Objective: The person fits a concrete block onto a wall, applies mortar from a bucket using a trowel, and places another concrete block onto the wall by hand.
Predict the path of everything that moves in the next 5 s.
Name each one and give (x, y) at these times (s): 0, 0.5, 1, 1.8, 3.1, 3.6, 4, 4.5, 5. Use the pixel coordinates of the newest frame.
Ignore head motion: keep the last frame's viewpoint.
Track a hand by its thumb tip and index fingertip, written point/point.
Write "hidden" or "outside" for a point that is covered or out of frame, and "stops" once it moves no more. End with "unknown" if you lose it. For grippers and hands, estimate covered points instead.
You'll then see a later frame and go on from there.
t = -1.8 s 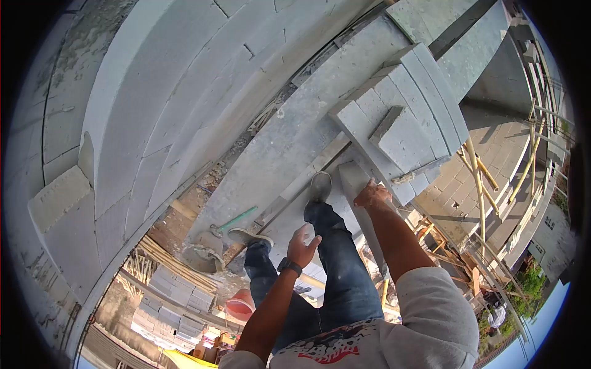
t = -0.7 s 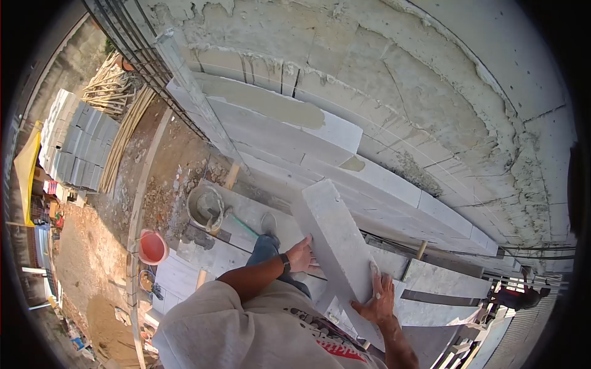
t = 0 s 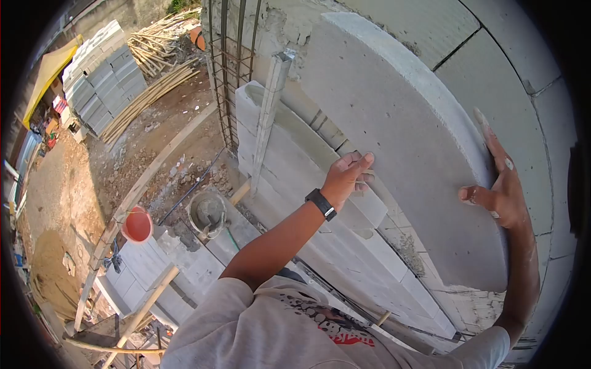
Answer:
long gray concrete block: (411, 148) (372, 114) (364, 106) (338, 116) (305, 108) (304, 110) (303, 109) (301, 109) (308, 129)
left hand: (370, 159)/(368, 160) (325, 138)/(320, 137) (322, 120)/(316, 121) (304, 120)/(294, 126) (301, 118)/(283, 124) (301, 121)/(283, 124) (304, 127)/(282, 124) (302, 131)/(282, 125) (229, 79)/(231, 83)
right hand: (466, 202)/(478, 120) (410, 128)/(401, 77) (404, 131)/(395, 82) (367, 135)/(363, 93) (320, 120)/(319, 84) (319, 120)/(316, 84) (319, 121)/(316, 86) (326, 112)/(321, 85) (354, 215)/(366, 208)

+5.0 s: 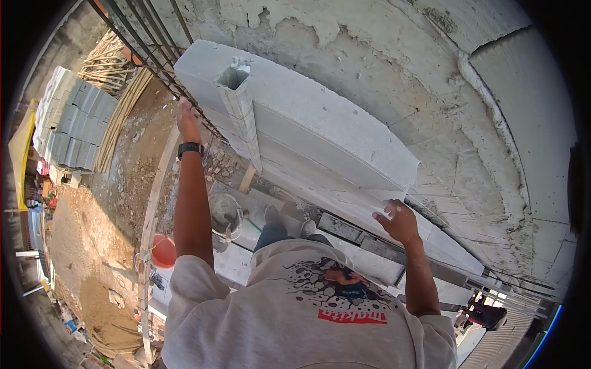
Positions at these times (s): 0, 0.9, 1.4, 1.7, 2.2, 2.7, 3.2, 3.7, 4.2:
right hand: (375, 219)/(386, 204) (355, 187)/(369, 176) stops

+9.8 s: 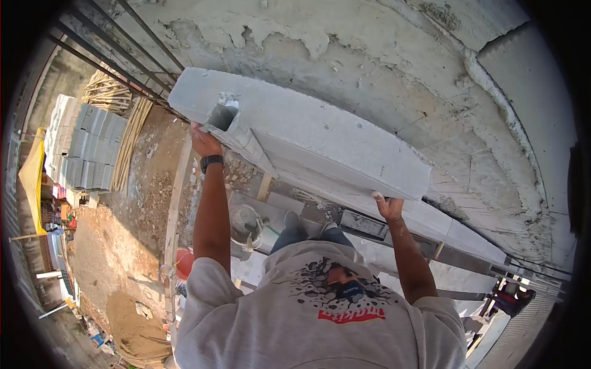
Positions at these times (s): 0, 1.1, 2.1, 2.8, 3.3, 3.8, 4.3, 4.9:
long gray concrete block: (303, 134) (302, 135) (307, 139) (310, 139) (320, 139) stops
left hand: (195, 129)/(199, 124) (197, 129)/(195, 121) (254, 145)/(235, 137) (257, 141)/(232, 119) (259, 139)/(233, 122) (252, 138)/(230, 122) (251, 150)/(225, 128) (184, 103)/(192, 94)

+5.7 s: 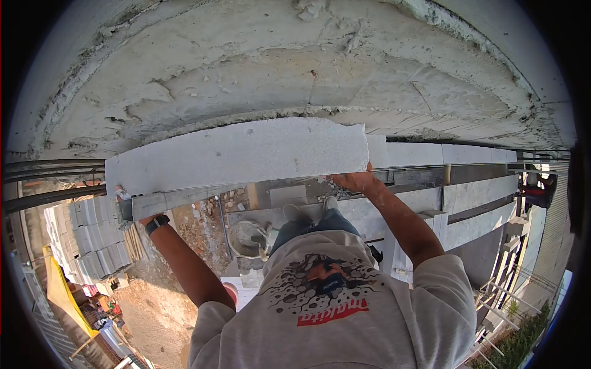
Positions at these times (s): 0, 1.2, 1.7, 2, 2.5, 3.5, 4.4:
right hand: (330, 179)/(327, 151) (335, 178)/(334, 143) (335, 178)/(335, 143) (336, 178)/(337, 143) (334, 180)/(338, 140) (381, 221)/(380, 199) (384, 220)/(380, 218)

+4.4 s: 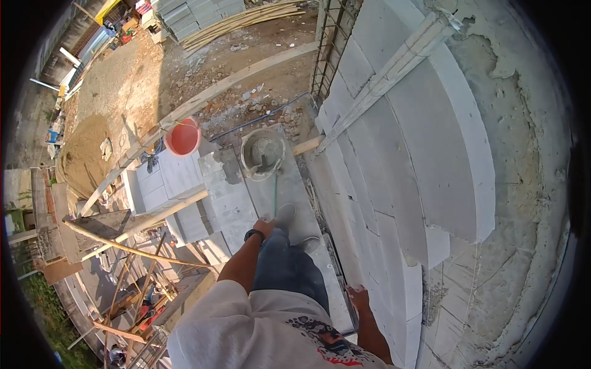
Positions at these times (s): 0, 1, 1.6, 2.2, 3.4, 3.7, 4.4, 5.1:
gray mortar bucket: (262, 152) (267, 152) (309, 229) (327, 274) (327, 275) (331, 278) (320, 273) (324, 274)
wooden-handled trowel: (262, 164) (262, 164) (298, 244) (316, 281) (322, 287) (314, 288) (309, 276) (336, 307)
left hand: (276, 219)/(264, 219) (279, 162)/(269, 160) (321, 246)/(307, 242) (332, 283)/(327, 280) (330, 272)/(328, 268) (337, 276)/(333, 274) (328, 259)/(325, 257) (323, 274)/(320, 267)
right hand: (347, 290)/(348, 286) (317, 277)/(321, 274) (327, 290)/(329, 287) (323, 303)/(325, 301) (321, 293)/(325, 293) (311, 289)/(313, 288) (313, 294)/(316, 293) (338, 330)/(344, 326)

